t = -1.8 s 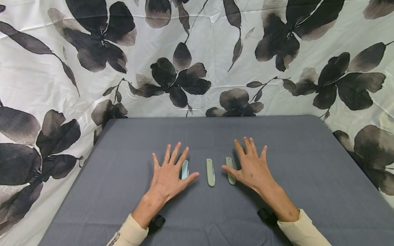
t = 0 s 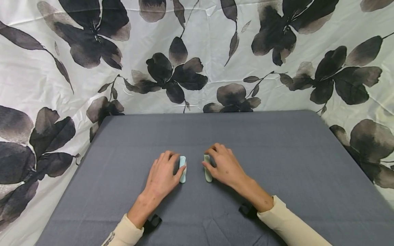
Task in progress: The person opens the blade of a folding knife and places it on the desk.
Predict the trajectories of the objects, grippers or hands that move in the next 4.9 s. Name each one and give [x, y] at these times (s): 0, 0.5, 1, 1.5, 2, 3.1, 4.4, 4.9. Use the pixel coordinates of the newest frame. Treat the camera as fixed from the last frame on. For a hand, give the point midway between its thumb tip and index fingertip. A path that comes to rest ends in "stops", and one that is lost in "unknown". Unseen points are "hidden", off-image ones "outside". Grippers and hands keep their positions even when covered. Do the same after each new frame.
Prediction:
light blue folding knife: [183, 169] [183, 169] [183, 169] [183, 169] [183, 169] [182, 167] [182, 159] [181, 162]
left hand: [187, 162] [185, 166] [184, 170] [185, 172] [185, 174] [186, 174] [185, 160] [184, 158]
right hand: [208, 159] [203, 160] [200, 160] [195, 159] [191, 158] [189, 158] [188, 152] [186, 154]

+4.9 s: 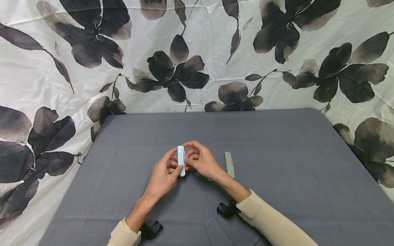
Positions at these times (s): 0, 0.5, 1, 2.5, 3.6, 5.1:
left hand: [185, 157] [186, 160] [185, 162] [186, 157] [185, 162] [186, 166]
right hand: [187, 153] [190, 157] [191, 158] [194, 157] [197, 160] [201, 160]

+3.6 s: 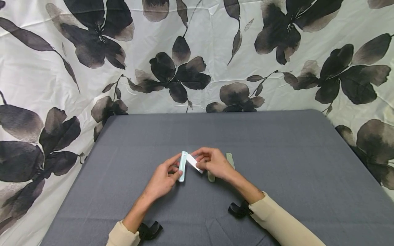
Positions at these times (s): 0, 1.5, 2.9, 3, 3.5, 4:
light blue folding knife: [184, 165] [184, 168] [185, 170] [185, 170] [185, 173] [185, 175]
left hand: [186, 162] [187, 166] [188, 169] [189, 170] [189, 173] [189, 175]

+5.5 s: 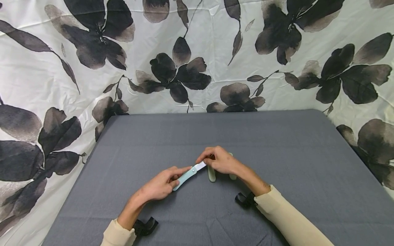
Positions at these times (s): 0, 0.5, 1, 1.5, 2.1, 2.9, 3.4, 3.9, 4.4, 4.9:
light blue folding knife: [188, 176] [192, 170] [189, 169] [188, 168] [187, 170] [189, 166] stops
left hand: [190, 175] [193, 175] [192, 178] [193, 178] [193, 179] [195, 176] [204, 170] [210, 174] [215, 178] [215, 177]
right hand: [205, 162] [205, 148] [205, 143] [202, 145] [198, 149] [201, 148] [211, 148] [215, 156] [216, 160] [217, 161]

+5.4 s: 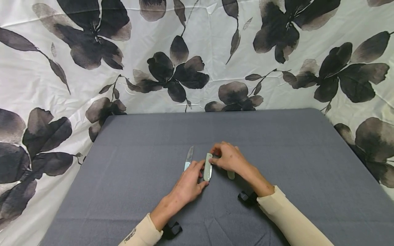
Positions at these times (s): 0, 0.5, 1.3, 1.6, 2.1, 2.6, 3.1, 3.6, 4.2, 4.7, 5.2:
pale green folding knife: [208, 167] [207, 160] [206, 158] [204, 159] [204, 160] [203, 164] stops
left hand: [212, 173] [211, 166] [211, 163] [209, 158] [208, 159] [207, 163] [206, 165] [205, 161] [204, 160] [205, 162] [206, 164]
right hand: [215, 158] [213, 151] [212, 150] [210, 151] [211, 152] [210, 156] [211, 158] [211, 156] [212, 158] [214, 159] [216, 159]

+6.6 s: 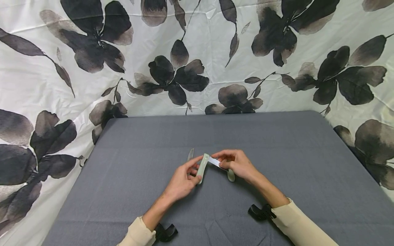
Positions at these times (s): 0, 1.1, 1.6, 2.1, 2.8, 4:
pale green folding knife: [203, 167] [205, 166] [206, 168] [205, 169] [205, 173] [205, 176]
left hand: [208, 168] [209, 167] [209, 169] [209, 170] [208, 174] [207, 178]

